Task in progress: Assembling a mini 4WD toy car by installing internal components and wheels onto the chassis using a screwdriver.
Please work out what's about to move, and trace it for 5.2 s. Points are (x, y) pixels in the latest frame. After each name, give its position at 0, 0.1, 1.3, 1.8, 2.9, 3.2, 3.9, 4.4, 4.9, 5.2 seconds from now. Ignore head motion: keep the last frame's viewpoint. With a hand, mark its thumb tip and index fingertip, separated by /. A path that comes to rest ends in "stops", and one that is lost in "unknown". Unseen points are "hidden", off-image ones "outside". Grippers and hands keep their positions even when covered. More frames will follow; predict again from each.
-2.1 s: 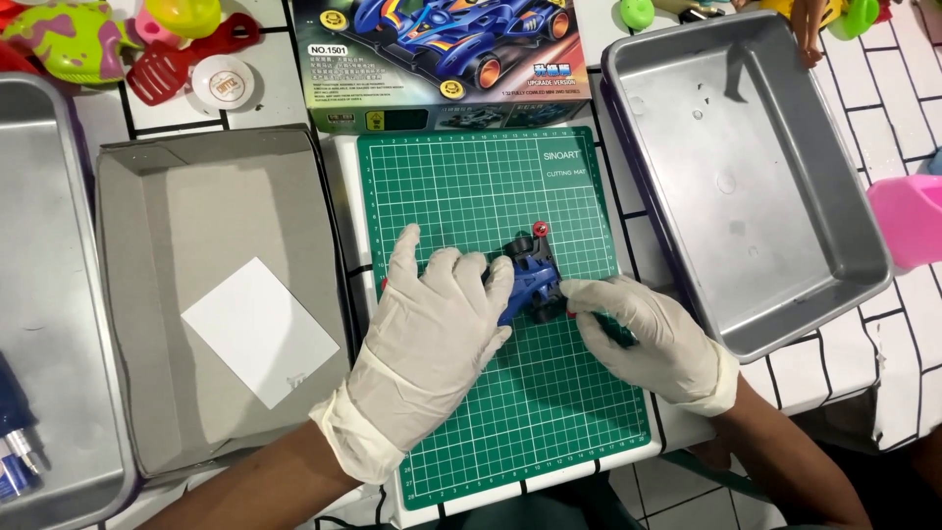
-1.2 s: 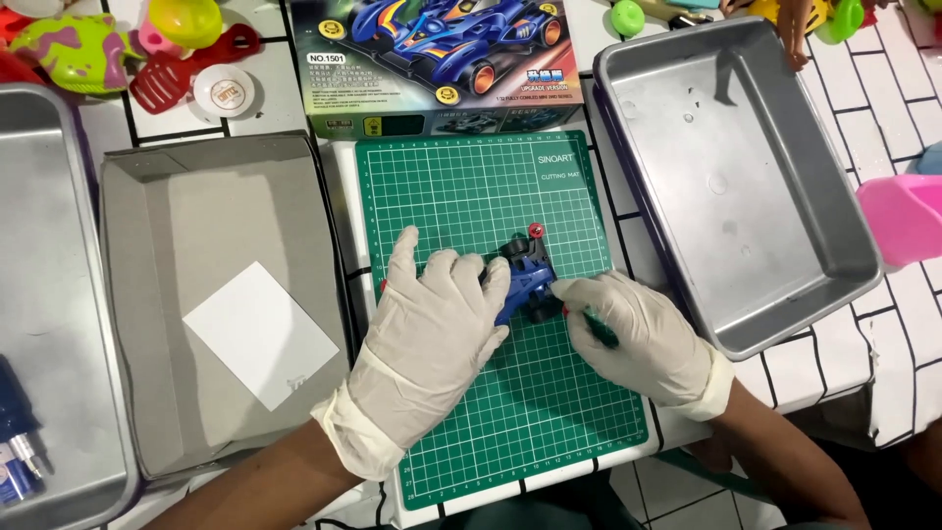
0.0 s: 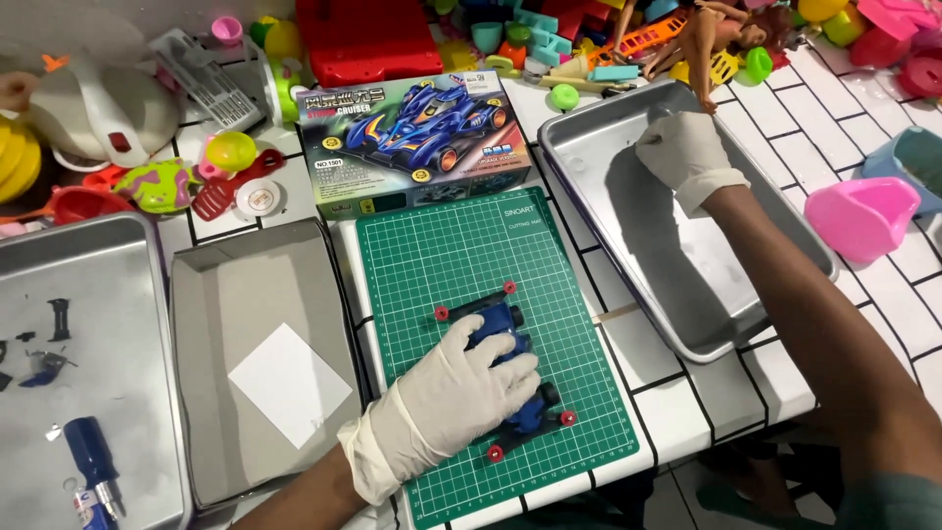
tiny metal screw: hidden hidden (516, 308) (516, 311) (514, 309) (515, 308) (517, 308) (517, 308) (515, 307) (555, 406)
left hand: (512, 379)/(529, 377) (507, 387)/(527, 384) (531, 429)/(534, 396) (536, 429)/(535, 390) (531, 424)/(534, 388) (531, 429)/(535, 390) (533, 423)/(534, 387) (536, 421)/(533, 385) (534, 427)/(534, 387) (531, 414)/(533, 391)
right hand: (657, 148)/(644, 156) (650, 149)/(641, 157) (518, 310)/(509, 297) (516, 313)/(507, 298) (513, 303)/(502, 295) (516, 305)/(501, 292) (515, 312)/(502, 289) (516, 307)/(503, 292) (516, 304)/(501, 287) (537, 284)/(532, 255)

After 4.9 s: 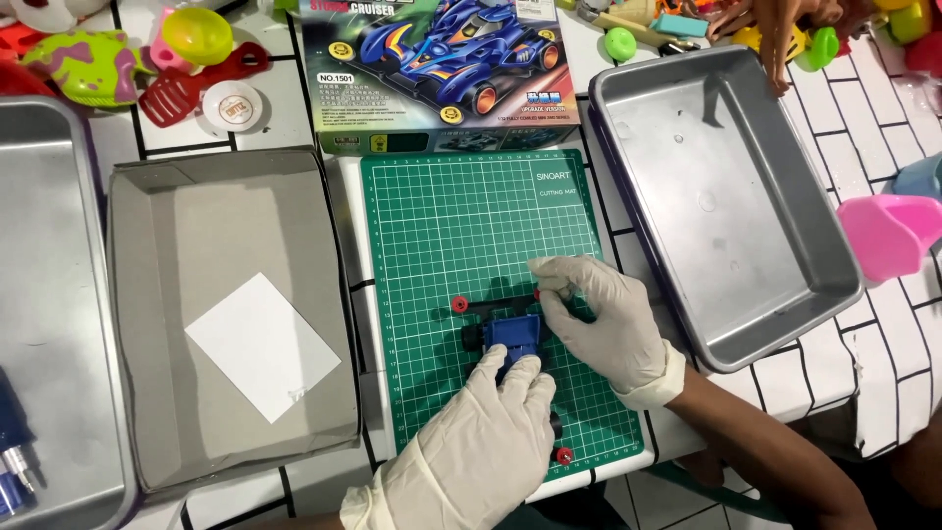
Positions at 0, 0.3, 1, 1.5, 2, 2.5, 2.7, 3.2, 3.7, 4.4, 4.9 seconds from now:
blue mini 4WD toy car: (515, 375) (516, 379) (506, 364) (493, 369) stops
tiny metal screw: (537, 290) (571, 409) stops
tiny metal screw: hidden hidden hidden hidden hidden (592, 290) (565, 302) (564, 311) stops
left hand: (548, 428)/(551, 382) (555, 420)/(557, 392) (532, 399)/(463, 373) (485, 399)/(478, 355) (527, 419)/(505, 302) (494, 422)/(492, 320) (492, 419)/(499, 314) (497, 415)/(497, 312) (500, 427)/(495, 312) (502, 423)/(500, 312) (501, 419)/(500, 313)
right hand: (546, 290)/(534, 269) (584, 274)/(585, 241) (703, 105)/(682, 91) (712, 101)/(678, 97) (697, 100)/(670, 94) (598, 312)/(601, 281) (571, 312)/(567, 302) (573, 319)/(576, 308) (570, 322)/(573, 311) (567, 315)/(570, 298) (572, 310)/(566, 298)

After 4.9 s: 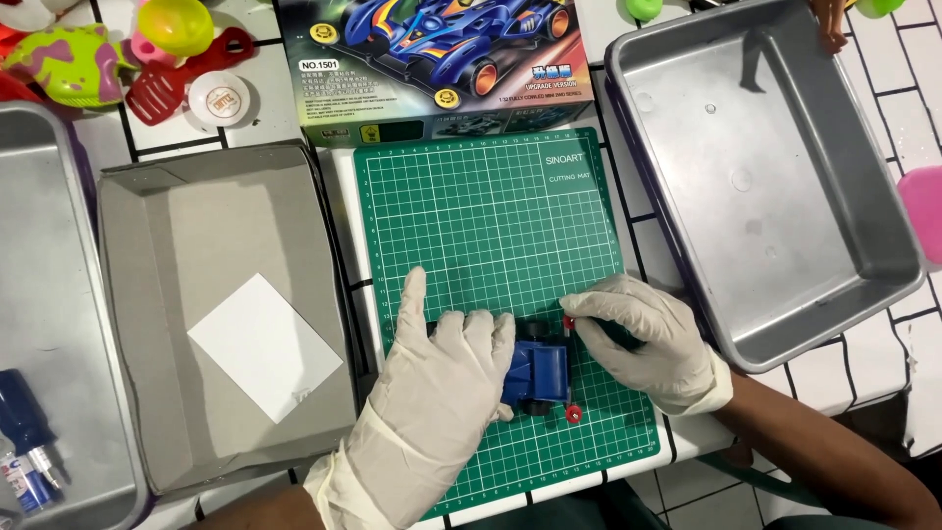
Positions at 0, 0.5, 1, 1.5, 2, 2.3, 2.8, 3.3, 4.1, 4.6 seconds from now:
blue mini 4WD toy car: (497, 371) (497, 372) (497, 371) (497, 372) (497, 371) (496, 368) (497, 370) (498, 368) (497, 367) (486, 323)
tiny metal screw: (567, 315) (567, 319) (566, 316) (565, 319) (564, 315) (568, 314) (568, 318) (571, 315) (432, 208) (432, 208)
left hand: (506, 419)/(502, 313) (506, 418)/(502, 312) (502, 377)/(498, 314) (489, 359)/(499, 316) (490, 353)/(492, 315) (510, 420)/(495, 311) (511, 420)/(496, 312) (511, 407)/(503, 312) (512, 417)/(506, 310) (539, 340)/(464, 231)
right hand: (577, 312)/(568, 302) (577, 312)/(568, 309) (572, 320)/(567, 308) (580, 310)/(562, 307) (577, 308)/(560, 301) (592, 313)/(566, 297) (579, 316)/(564, 311) (585, 318)/(572, 301) (600, 313)/(600, 300) (623, 278)/(618, 262)

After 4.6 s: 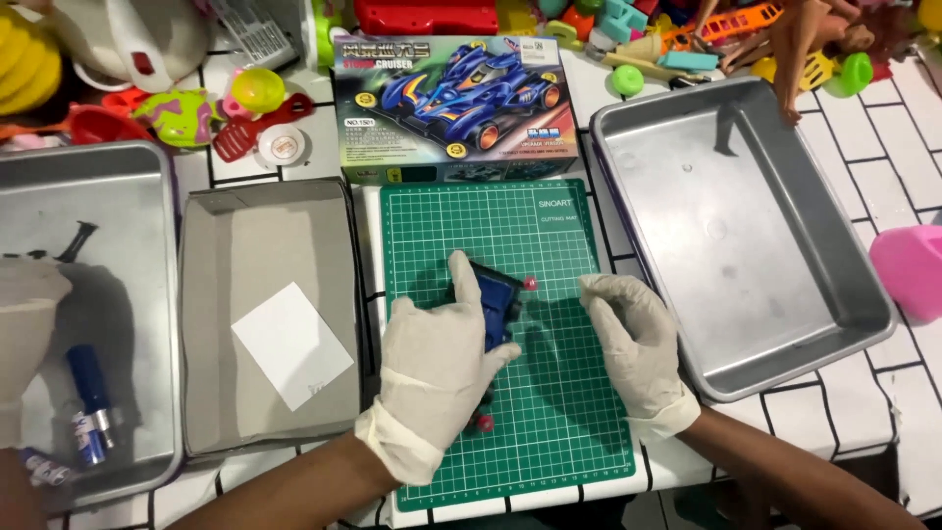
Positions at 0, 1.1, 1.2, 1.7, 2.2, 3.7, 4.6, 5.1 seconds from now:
blue mini 4WD toy car: (474, 336) (481, 305) (481, 305) (481, 305) (484, 304) (488, 308) stops
blue-handled screwdriver: (91, 392) (96, 369) (87, 367) (601, 394) (573, 335) (568, 376) (565, 389) (499, 390)
left hand: (520, 354)/(459, 254) (109, 384)/(86, 395) (107, 382)/(76, 403) (578, 390)/(577, 382) (500, 313)/(491, 239) (488, 329)/(475, 253) (486, 331)/(473, 254) (499, 331)/(470, 255)
right hand: (592, 301)/(589, 287) (585, 312)/(584, 301) (586, 312)/(586, 298) (577, 404)/(600, 354) (572, 349)/(601, 278) (606, 382)/(588, 363) (591, 380)/(586, 373) (505, 405)/(517, 335)

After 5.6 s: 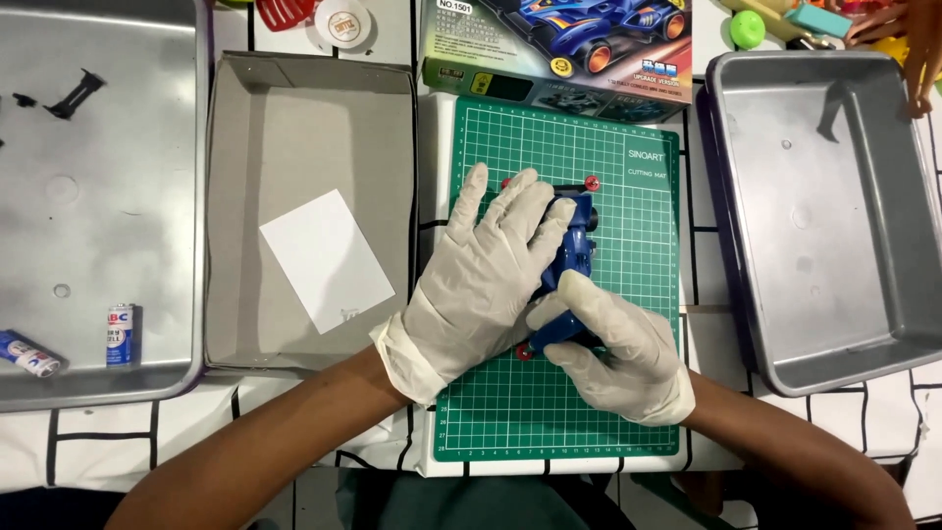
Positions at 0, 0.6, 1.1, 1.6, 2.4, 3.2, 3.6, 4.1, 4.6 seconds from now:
blue mini 4WD toy car: (561, 266) (559, 267) (559, 266) (562, 263) (602, 310) (590, 309) (593, 320) stops
blue-handled screwdriver: (556, 331) (545, 357) (549, 380) (617, 344) (705, 248) (693, 228) (694, 227) (694, 225) (694, 216)
left hand: (555, 263)/(569, 199) (571, 281)/(566, 200) (578, 293)/(564, 202) (584, 290)/(565, 200) (653, 343)/(621, 296) (588, 311)/(590, 289) (585, 326)/(580, 306) stops
right hand: (545, 343)/(579, 278) (523, 368)/(528, 337) (534, 375)/(531, 355) (587, 365)/(619, 327) (684, 246)/(679, 228) (684, 227)/(686, 202) (681, 234)/(690, 204) (670, 238)/(735, 170) (673, 231)/(743, 173)

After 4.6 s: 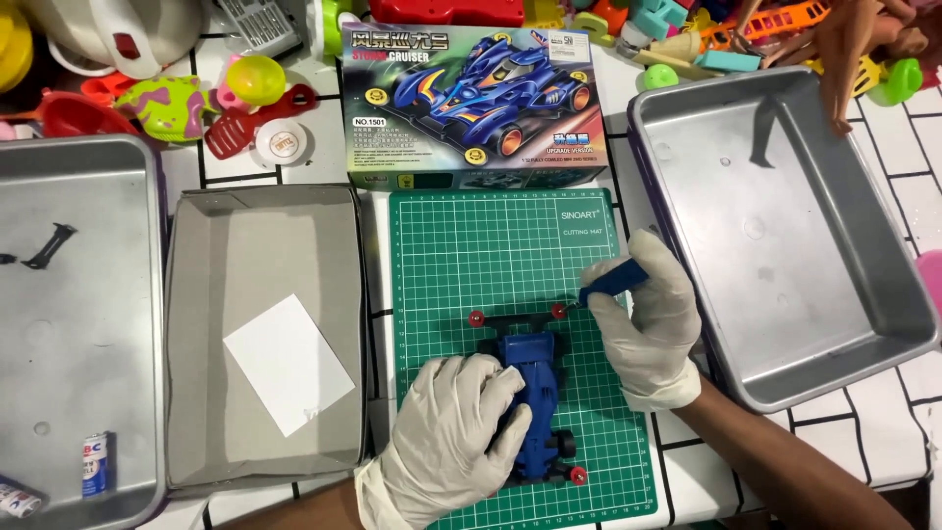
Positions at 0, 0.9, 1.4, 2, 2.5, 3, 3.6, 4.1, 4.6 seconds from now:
blue mini 4WD toy car: (530, 397) (528, 404) (526, 404) (524, 406) (529, 406) (522, 429) (527, 408) (519, 400) (636, 458)
blue-handled screwdriver: (609, 284) (553, 317) (515, 294) (498, 300) (528, 318) (471, 380) (76, 405) (76, 416) (76, 416)
gray cardboard box tray: (268, 336) (268, 336) (268, 336) (268, 336) (268, 336) (268, 336) (268, 336) (269, 331) (336, 422)
left hand: (522, 407)/(515, 381) (513, 415)/(512, 383) (513, 414)/(503, 387) (511, 414)/(504, 381) (514, 418)/(506, 388) (479, 409)/(441, 422) (78, 426)/(41, 456) (318, 484)/(311, 458) outside
right hand: (596, 298)/(643, 242) (544, 338)/(565, 271) (503, 310)/(514, 244) (464, 315)/(471, 266) (460, 340)/(510, 326) (488, 356)/(483, 364) (561, 381)/(473, 399) (556, 390)/(470, 387) (666, 486)/(597, 435)

